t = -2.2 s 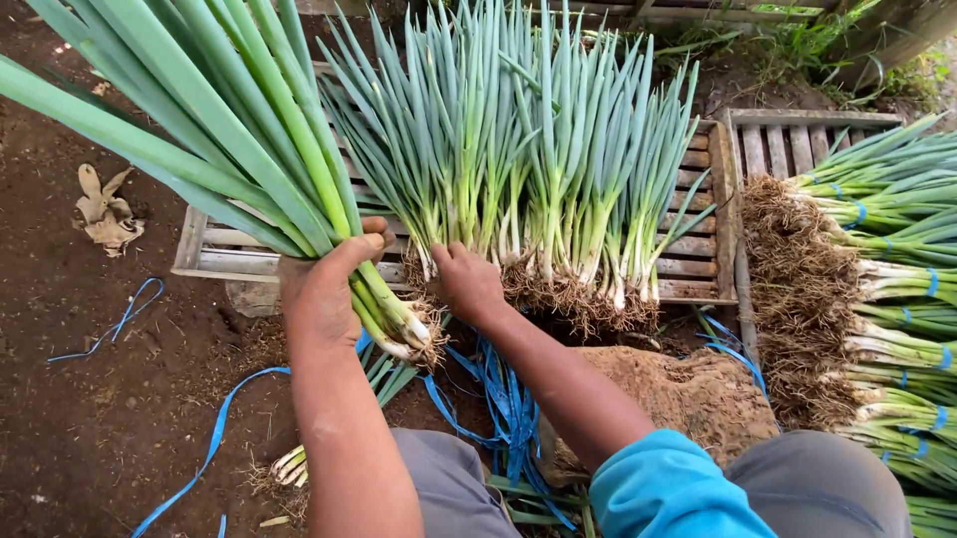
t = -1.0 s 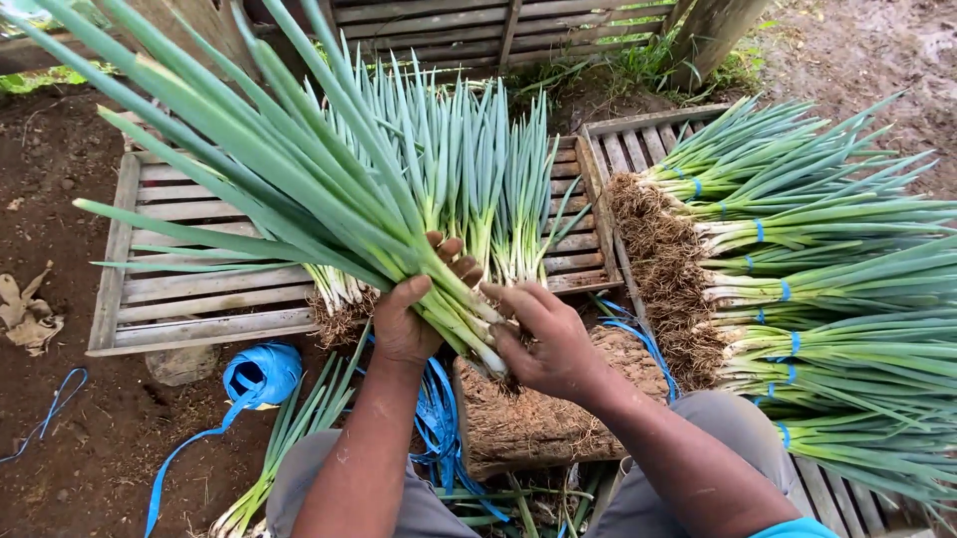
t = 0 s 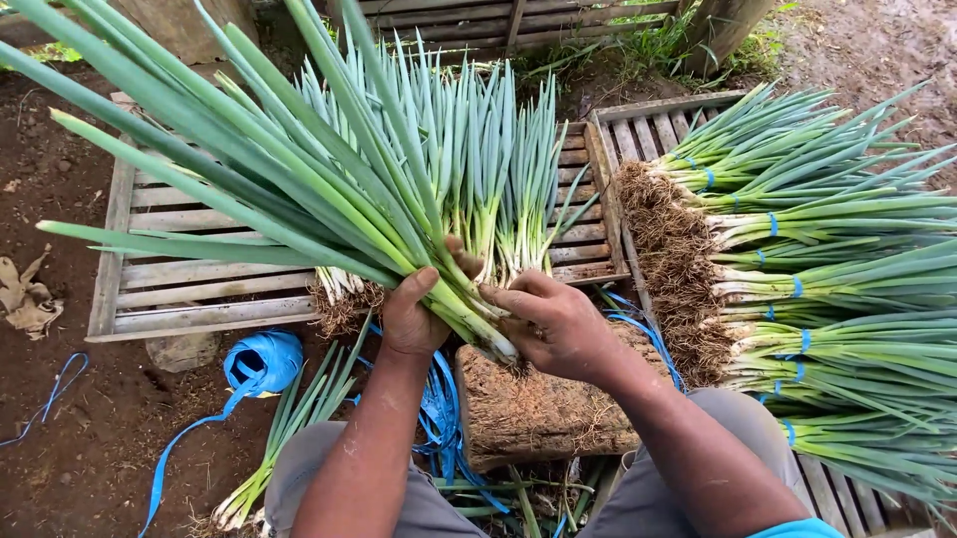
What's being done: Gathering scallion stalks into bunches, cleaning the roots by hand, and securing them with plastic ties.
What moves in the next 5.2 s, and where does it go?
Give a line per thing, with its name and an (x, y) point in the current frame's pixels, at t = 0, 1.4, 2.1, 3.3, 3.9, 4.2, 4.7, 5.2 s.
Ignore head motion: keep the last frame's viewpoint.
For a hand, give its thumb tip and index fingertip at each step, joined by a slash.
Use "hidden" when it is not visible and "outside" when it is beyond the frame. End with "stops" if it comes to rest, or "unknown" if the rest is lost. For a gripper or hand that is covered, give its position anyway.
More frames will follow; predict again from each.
bunch of scallions: (344, 202) (355, 207) (414, 303) (549, 282) (574, 270) (532, 246) (523, 259) (547, 281)
blue plastic tie strip: hidden hidden hidden (601, 343) (591, 406) (584, 332) (623, 313) (585, 354)
left hand: (436, 277)/(442, 232) (469, 253)/(449, 232) (421, 293)/(411, 260) (597, 388)/(581, 350) (603, 388)/(590, 349) (563, 351)/(543, 326) (571, 344)/(556, 309) (583, 353)/(565, 345)
right hand: (508, 318)/(489, 299) (676, 327)/(704, 341) (707, 418)/(727, 430) (630, 342)/(615, 335) (578, 376)/(568, 348) (617, 333)/(608, 334) (630, 328)/(627, 331) (591, 372)/(583, 368)

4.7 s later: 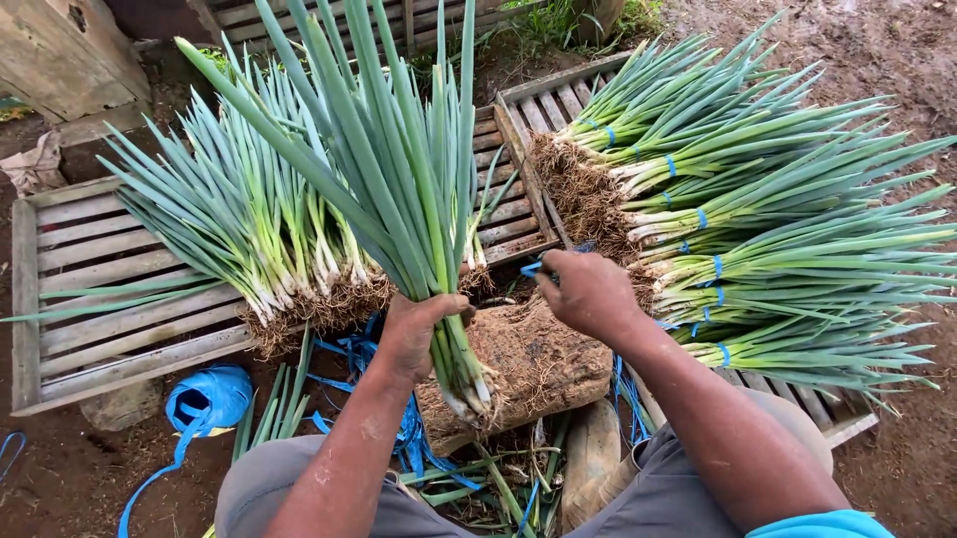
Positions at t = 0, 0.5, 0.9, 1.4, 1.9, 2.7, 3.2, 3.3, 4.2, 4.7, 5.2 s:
bunch of scallions: (419, 232) (461, 253) (459, 275) (476, 300) (505, 312) (515, 312) (515, 299) (510, 303) (512, 309) stops
blue plastic tie strip: (535, 267) (503, 312) (497, 342) hidden hidden (498, 355) (505, 369) (506, 366) (508, 351) stops
left hand: (479, 302)/(463, 273) (506, 313)/(492, 310) (499, 330)/(486, 334) (504, 340)/(483, 355) (516, 351)/(513, 346) (504, 361)/(506, 354) (503, 363)/(507, 366) (499, 362)/(503, 365) (499, 355)/(494, 354) (491, 350)/(486, 354) (490, 352)/(483, 357)
right hand: (543, 280)/(543, 284) (510, 327)/(504, 326) (512, 346)/(510, 345) (505, 362)/(502, 361) (498, 356)/(501, 358) (499, 358)/(503, 358) (469, 323)/(462, 314) (449, 351)/(447, 334) (533, 330)/(524, 344) (557, 325)/(546, 337) (559, 327)/(550, 339)

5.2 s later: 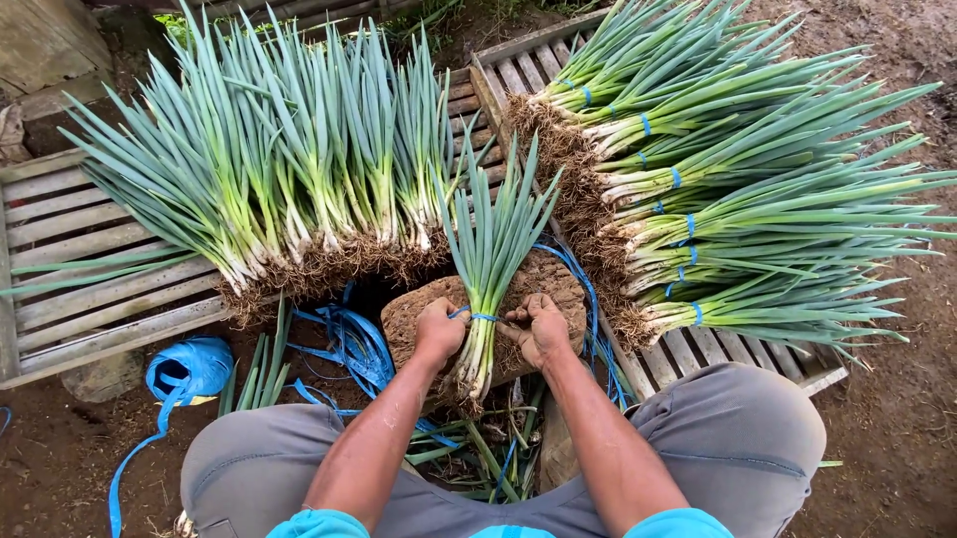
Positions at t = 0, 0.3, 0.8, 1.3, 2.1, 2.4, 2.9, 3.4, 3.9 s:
bunch of scallions: (486, 279) (489, 278) (505, 231) (541, 244) (547, 247) (484, 246) (472, 271) (488, 278) (487, 279)
blue plastic tie strip: (483, 317) (487, 314) (497, 296) (513, 315) (515, 325) (479, 308) (467, 319) (483, 317) (485, 315)
left hand: (470, 318)/(463, 323) (471, 312)/(465, 319) (490, 291)/(478, 300) (512, 306)/(502, 312) (512, 316)/(500, 321) (484, 301)/(477, 308) (481, 318)/(472, 320) (476, 319)/(456, 302) (478, 311)/(474, 313)
right hand: (537, 291)/(528, 303) (544, 292)/(532, 303) (546, 271)/(535, 278) (515, 284)/(496, 293) (518, 277)/(510, 278) (516, 276)/(514, 273) (482, 325)/(482, 313) (491, 318)/(495, 317) (497, 314)/(498, 315)

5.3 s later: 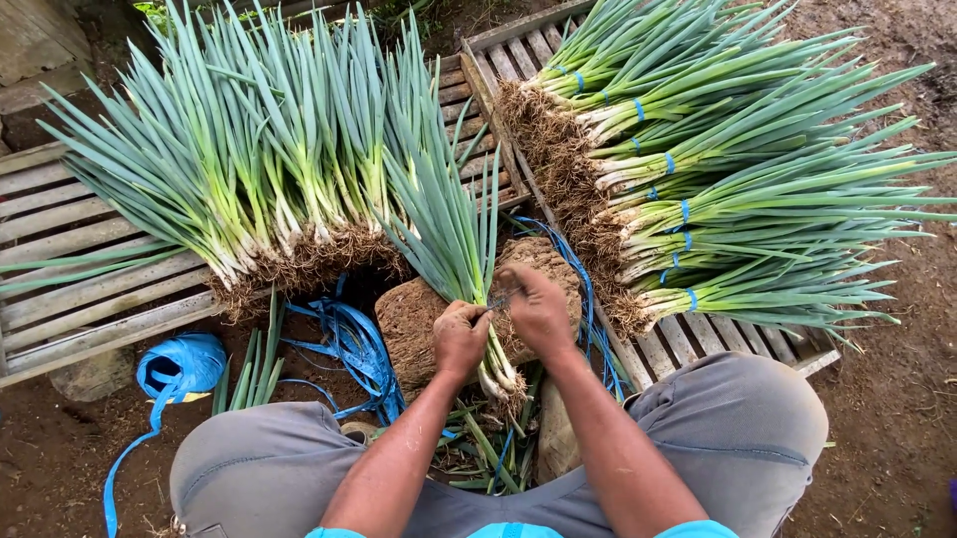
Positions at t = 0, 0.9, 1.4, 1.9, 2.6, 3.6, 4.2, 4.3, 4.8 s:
bunch of scallions: (461, 276) (464, 274) (464, 270) (472, 263) (468, 270) (468, 255) (455, 265) (460, 266) (452, 270)
blue plastic tie strip: (487, 308) (482, 304) (481, 300) (482, 306) (481, 312) (479, 306) (464, 316) stops
left hand: (489, 315)/(489, 312) (483, 308)/(485, 307) (487, 305)/(483, 306) (485, 309)/(479, 309) (473, 312)/(468, 306) (471, 305)/(469, 318) (453, 315)/(457, 320) (454, 320)/(457, 319) (454, 319)/(448, 321)
right hand: (509, 273)/(496, 278) (491, 299)/(492, 299) (500, 294)/(497, 297) (514, 292)/(510, 296) (490, 323)/(489, 319) (479, 296)/(467, 292) (463, 311)/(465, 310) (465, 311)/(466, 309) (466, 314)/(467, 298)

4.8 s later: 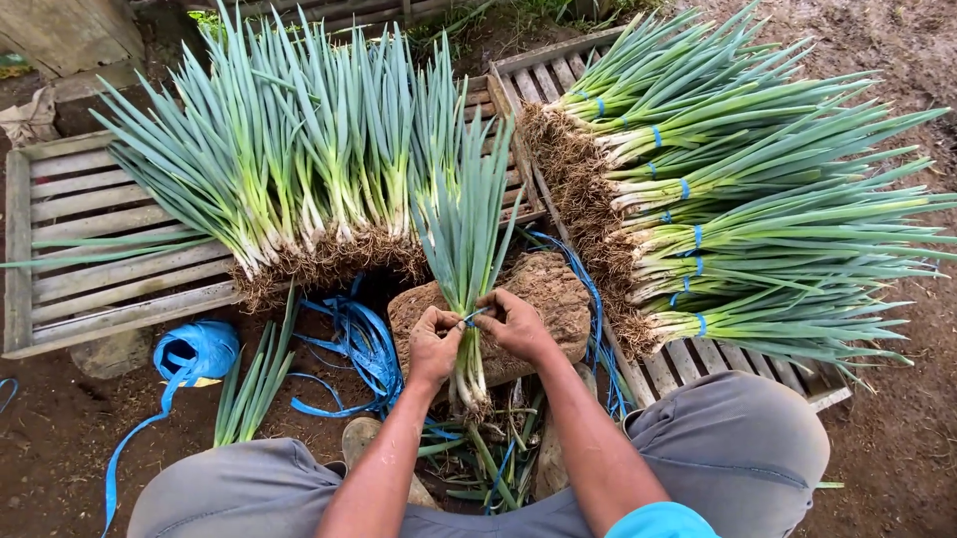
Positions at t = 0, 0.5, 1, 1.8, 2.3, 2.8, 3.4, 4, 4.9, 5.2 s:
bunch of scallions: (465, 276) (473, 277) (476, 281) (480, 279) (493, 275) (496, 277) (491, 282) stops
blue plastic tie strip: (470, 318) (475, 320) (476, 323) (478, 323) (486, 325) (491, 325) (484, 327) stops
left hand: (464, 324)/(458, 326) (468, 318)/(462, 320) (459, 318)/(454, 322) (464, 321)/(464, 321) (481, 318)/(480, 318) (490, 333)/(494, 331) (481, 328)/(481, 328) (470, 331)/(482, 331) (483, 326)/(485, 325) (484, 328)/(483, 325)
right hand: (476, 319)/(478, 304) (481, 309)/(481, 312) (497, 307)/(496, 313) (506, 308)/(503, 314) (479, 336)/(487, 336) (503, 308)/(504, 311) (489, 327)/(489, 323) (491, 327)/(488, 330) (486, 325)/(485, 323) (485, 327)/(483, 323)

